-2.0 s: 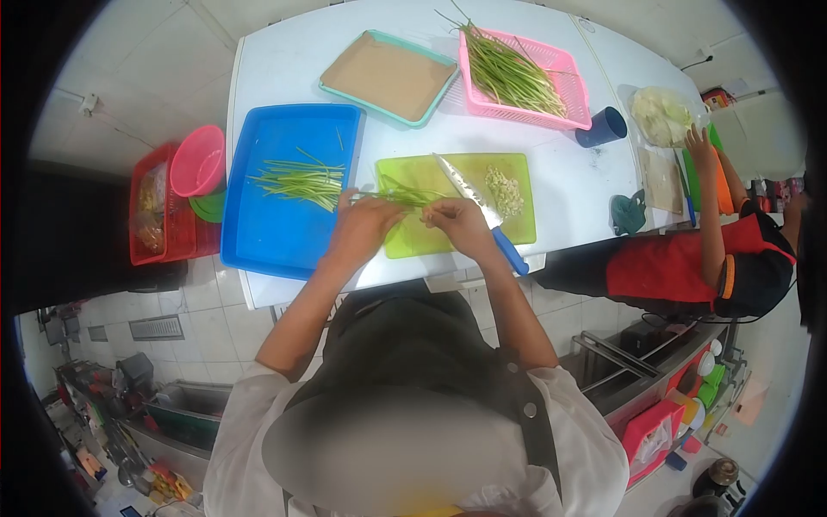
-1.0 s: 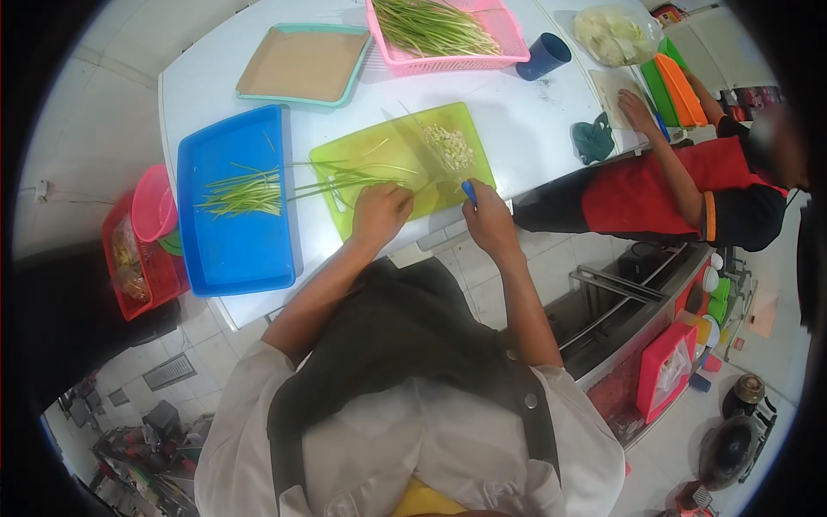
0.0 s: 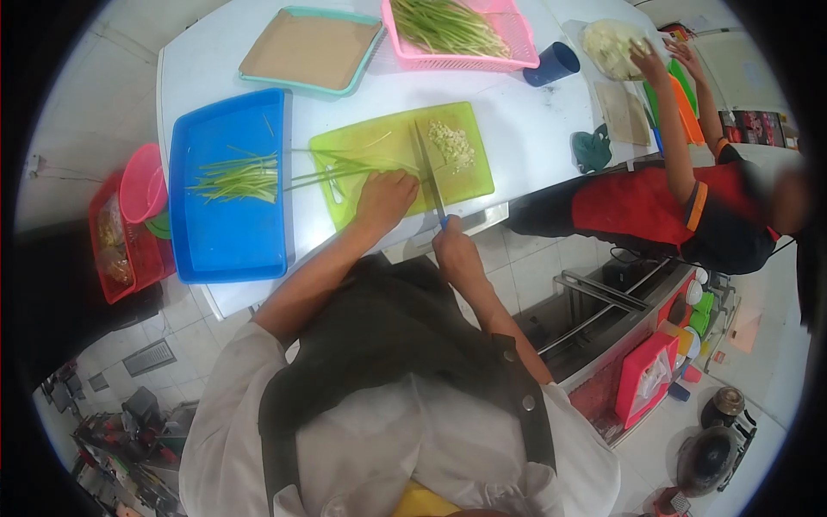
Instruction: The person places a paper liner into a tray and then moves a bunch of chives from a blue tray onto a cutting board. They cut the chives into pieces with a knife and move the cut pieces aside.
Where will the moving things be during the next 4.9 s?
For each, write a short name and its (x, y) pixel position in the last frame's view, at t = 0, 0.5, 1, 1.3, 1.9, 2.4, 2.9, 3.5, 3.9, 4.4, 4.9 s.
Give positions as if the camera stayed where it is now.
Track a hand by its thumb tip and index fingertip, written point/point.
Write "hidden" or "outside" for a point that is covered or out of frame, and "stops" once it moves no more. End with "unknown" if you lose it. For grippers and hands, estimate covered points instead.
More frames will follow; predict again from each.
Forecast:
blue-handled kitchen knife: (433, 185) (419, 141) (407, 147) stops
short pale chive scrap: hidden hidden hidden (405, 130) (318, 47) stops
left hand: (415, 191)/(410, 190) (394, 201)/(394, 195) (393, 213)/(394, 205) (360, 232)/(362, 223) (332, 230)/(331, 222) (330, 217)/(328, 210) (342, 197)/(333, 205) (356, 220)/(356, 216) (358, 207)/(352, 196) (374, 202)/(369, 196) (376, 198)/(371, 193)
right hand: (438, 236)/(449, 232) (427, 183)/(437, 164) (454, 173)/(457, 172) (404, 131)/(408, 129) (379, 168)/(371, 158) (398, 166)/(395, 159) (387, 176)/(387, 172) (392, 164)/(388, 161) (393, 166)/(383, 156) (382, 194)/(374, 183) (383, 194)/(376, 182)

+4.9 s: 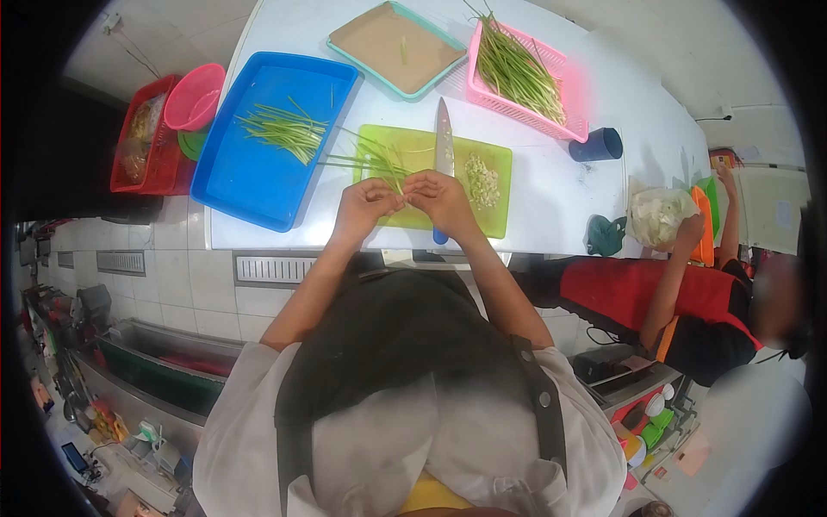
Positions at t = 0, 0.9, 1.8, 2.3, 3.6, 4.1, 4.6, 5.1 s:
left hand: (399, 198)/(396, 192) (390, 196)/(383, 181) (384, 202)/(382, 197) (400, 181)/(405, 174) (393, 199)/(394, 193) (385, 191)/(390, 176) (396, 174)/(405, 169) (401, 163)/(405, 153)
right hand: (407, 198)/(405, 185) (407, 207)/(409, 204) (430, 191)/(430, 189) (429, 183)/(430, 172) (429, 197)/(425, 196) (425, 193)/(422, 192) (432, 196)/(429, 190) (428, 171)/(427, 166)

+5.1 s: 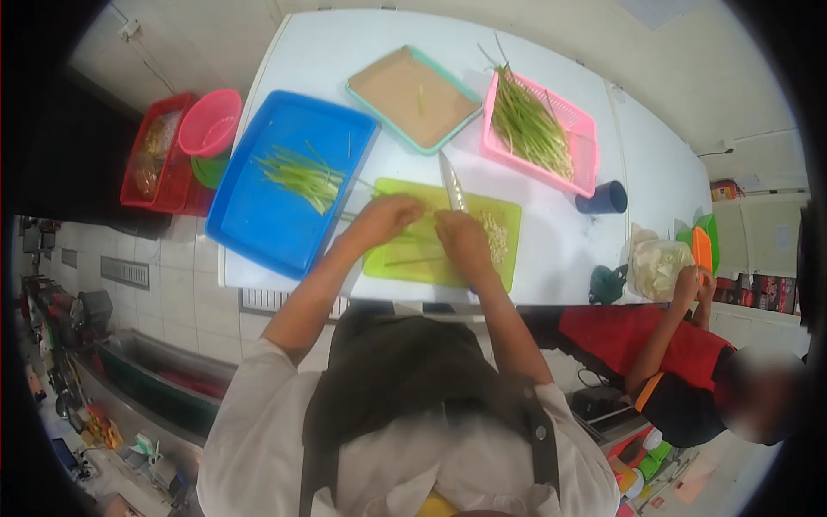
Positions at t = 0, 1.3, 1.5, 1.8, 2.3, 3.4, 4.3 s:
blue-handled kitchen knife: (459, 211) (459, 211) (459, 211) (462, 221) (468, 232) (462, 239) (462, 246)
left hand: (416, 215)/(420, 204) (401, 235)/(407, 228) (399, 226)/(405, 218) (420, 213)/(431, 206) (426, 235)/(432, 220) (443, 238)/(444, 235) (437, 237)/(439, 234)
right hand: (441, 223)/(441, 218) (439, 212)/(431, 208) (444, 215)/(437, 210) (462, 254)/(467, 242) (471, 279)/(480, 256) (458, 285)/(470, 265) (462, 285)/(471, 277)

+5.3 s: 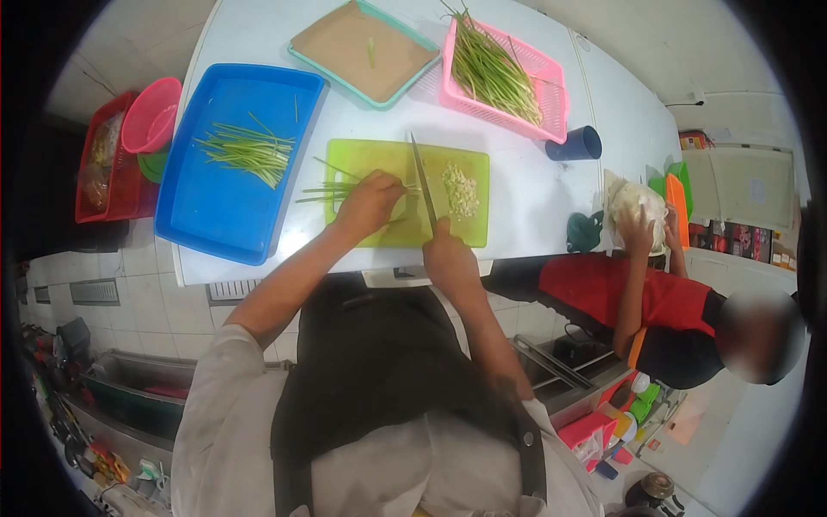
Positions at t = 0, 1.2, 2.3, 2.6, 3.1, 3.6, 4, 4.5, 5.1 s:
left hand: (394, 199)/(403, 192) (387, 199)/(401, 194) (388, 197)/(400, 194) (388, 195)/(399, 193) (388, 198)/(399, 194) (389, 194)/(401, 191) (392, 197)/(403, 193) (393, 197)/(400, 193) (379, 220)/(373, 220)
right hand: (433, 239)/(441, 228) (426, 238)/(434, 224) (425, 249)/(435, 230) (421, 249)/(428, 239) (422, 246)/(428, 236) (418, 245)/(425, 234) (418, 246)/(424, 234) (425, 238)/(433, 225) (427, 241)/(432, 218)

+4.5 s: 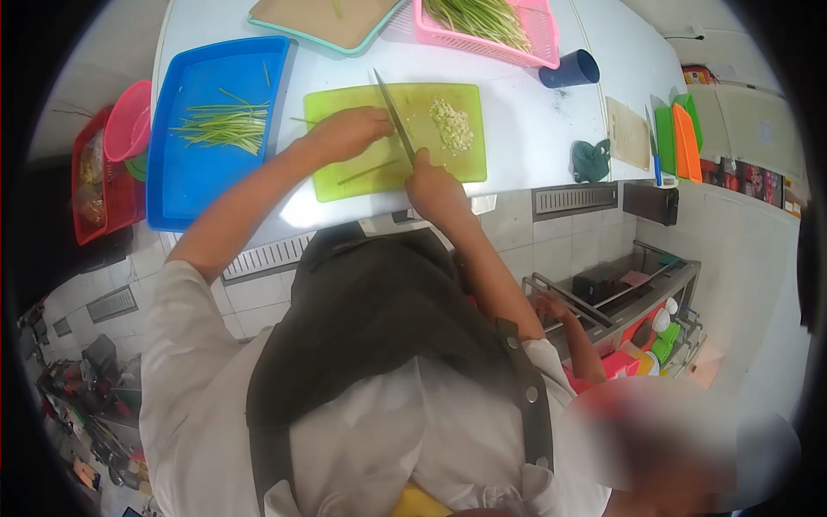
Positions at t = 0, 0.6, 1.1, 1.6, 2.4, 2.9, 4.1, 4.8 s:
blue-handled kitchen knife: (403, 137) (409, 139) (403, 161) (364, 180) (412, 155) (416, 149) (421, 143) (423, 142)
small bunch of chives: (339, 136) (346, 143) (329, 152) (300, 175) (339, 156) (345, 147) stops
left hand: (378, 140)/(385, 135) (368, 167)/(362, 167) (368, 191)/(373, 181) (300, 208)/(301, 201) (364, 175)/(363, 158) (368, 161)/(370, 151) (321, 140)/(319, 129) (359, 125)/(363, 114)
right hand: (418, 177)/(425, 164) (422, 181)/(424, 156) (418, 192)/(422, 155) (346, 198)/(344, 183) (413, 190)/(429, 165) (427, 186)/(435, 165) (429, 177)/(437, 161) (431, 175)/(438, 158)

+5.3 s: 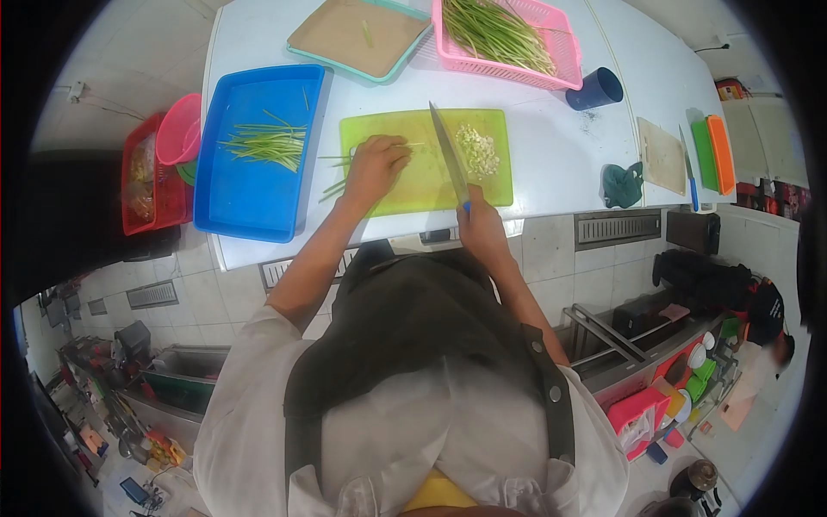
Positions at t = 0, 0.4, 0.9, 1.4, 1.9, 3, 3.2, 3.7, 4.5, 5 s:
blue-handled kitchen knife: (456, 172) (444, 185) (454, 168) (451, 164) (442, 168) (433, 162) (434, 172) (436, 172) (429, 170) (444, 169)
small bunch of chives: (362, 171) (360, 175) (382, 172) (379, 168) (383, 165) (387, 164) (387, 166) (383, 166) (381, 169) (377, 169)
left hand: (407, 160)/(407, 150) (394, 157)/(394, 149) (390, 151)/(395, 142) (400, 153)/(405, 147) (400, 153)/(405, 150) (398, 155)/(404, 152) stops
right hand: (461, 209)/(469, 191) (456, 226)/(462, 208) (462, 203)/(470, 193) (461, 198)/(467, 191) (455, 203)/(460, 198) (446, 198)/(451, 192) (444, 201)/(451, 193) (441, 198)/(449, 189) (435, 202)/(443, 191) (448, 199)/(457, 191)

